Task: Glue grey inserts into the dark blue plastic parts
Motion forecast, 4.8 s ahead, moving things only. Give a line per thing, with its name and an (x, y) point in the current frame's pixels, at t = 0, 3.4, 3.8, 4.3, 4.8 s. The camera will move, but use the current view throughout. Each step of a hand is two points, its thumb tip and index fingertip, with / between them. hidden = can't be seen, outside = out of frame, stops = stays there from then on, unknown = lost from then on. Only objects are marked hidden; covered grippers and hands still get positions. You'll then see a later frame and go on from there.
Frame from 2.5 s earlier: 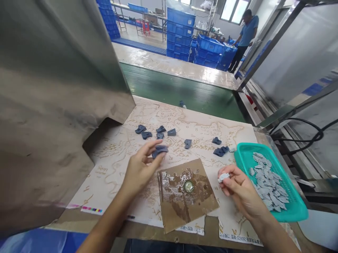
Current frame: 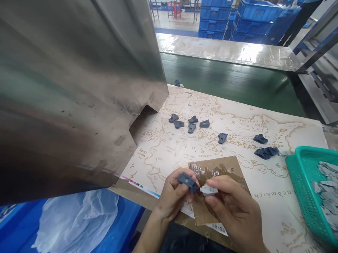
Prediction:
dark blue plastic part: (187, 181) (257, 91) stops
grey insert: (209, 189) (269, 89) stops
dark blue plastic part: (179, 124) hidden hidden (216, 232) (185, 188)
grey insert: hidden hidden outside (275, 216) (276, 243)
left hand: (190, 184)/(193, 176) (186, 133)/(190, 129) unknown
right hand: (205, 192)/(205, 184) outside/(315, 203) outside/(333, 191) (284, 224)/(264, 204) outside/(259, 218)

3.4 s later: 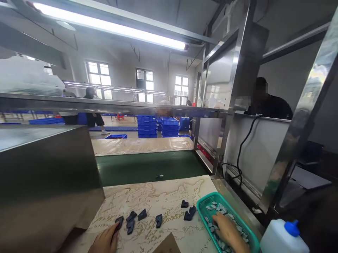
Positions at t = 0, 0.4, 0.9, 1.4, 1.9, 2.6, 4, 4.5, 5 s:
grey insert: hidden (210, 217) outside outside outside outside (152, 251) (155, 247) (158, 245)
right hand: (220, 230)/(212, 228) (209, 215)/(205, 213) (165, 251)/(168, 251) outside outside outside (157, 246)/outside (161, 248)/outside outside

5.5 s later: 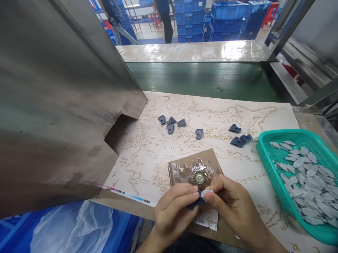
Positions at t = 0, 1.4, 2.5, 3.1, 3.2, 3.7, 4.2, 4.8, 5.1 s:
dark blue plastic part: (196, 202) (144, 75) stops
grey insert: (206, 194) (149, 74) stops
dark blue plastic part: (182, 123) (183, 125) hidden (179, 142) (190, 141) (185, 138) (183, 138) (192, 156) (193, 161)
grey insert: hidden hidden hidden (240, 179) (242, 183) (208, 178) (202, 177) (216, 164) (216, 168)
left hand: (197, 202)/(200, 196) (184, 132)/(191, 126) unknown
right hand: (204, 191)/(210, 201) (228, 81)/(233, 81) (276, 159)/(278, 155) (230, 178)/(240, 179) (222, 178)/(231, 179) (201, 177)/(206, 180) (198, 176)/(201, 182) (213, 163)/(213, 164) (211, 173)/(214, 165)

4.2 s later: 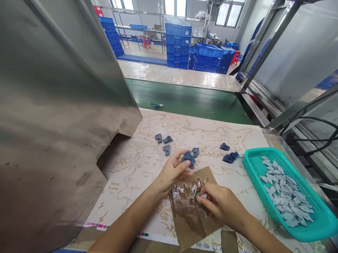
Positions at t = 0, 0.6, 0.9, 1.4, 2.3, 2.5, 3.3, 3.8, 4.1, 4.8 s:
dark blue plastic part: (188, 160) (198, 178) (201, 183) (200, 184) (194, 175) (193, 174) (196, 178) (199, 180) (199, 181) (200, 184)
grey insert: (203, 196) (219, 183) (220, 187) (219, 187) hidden hidden hidden hidden hidden hidden
grey insert: hidden hidden hidden hidden (263, 179) (269, 175) (213, 191) (216, 183) (215, 184) (213, 186)
left hand: (194, 160)/(192, 152) (204, 184)/(198, 175) (207, 192)/(203, 181) (206, 189)/(200, 180) (202, 179)/(196, 172) (202, 179)/(196, 172) (203, 184)/(201, 175) (205, 192)/(207, 176) (204, 191)/(207, 176) (206, 193)/(208, 179)
right hand: (199, 195)/(202, 201) (219, 183)/(216, 183) (217, 191)/(219, 184) (216, 188)/(218, 183) (268, 181)/(262, 181) (264, 175)/(261, 175) (208, 192)/(209, 192) (214, 185)/(215, 182) (212, 187)/(214, 184) (212, 183)/(212, 190)

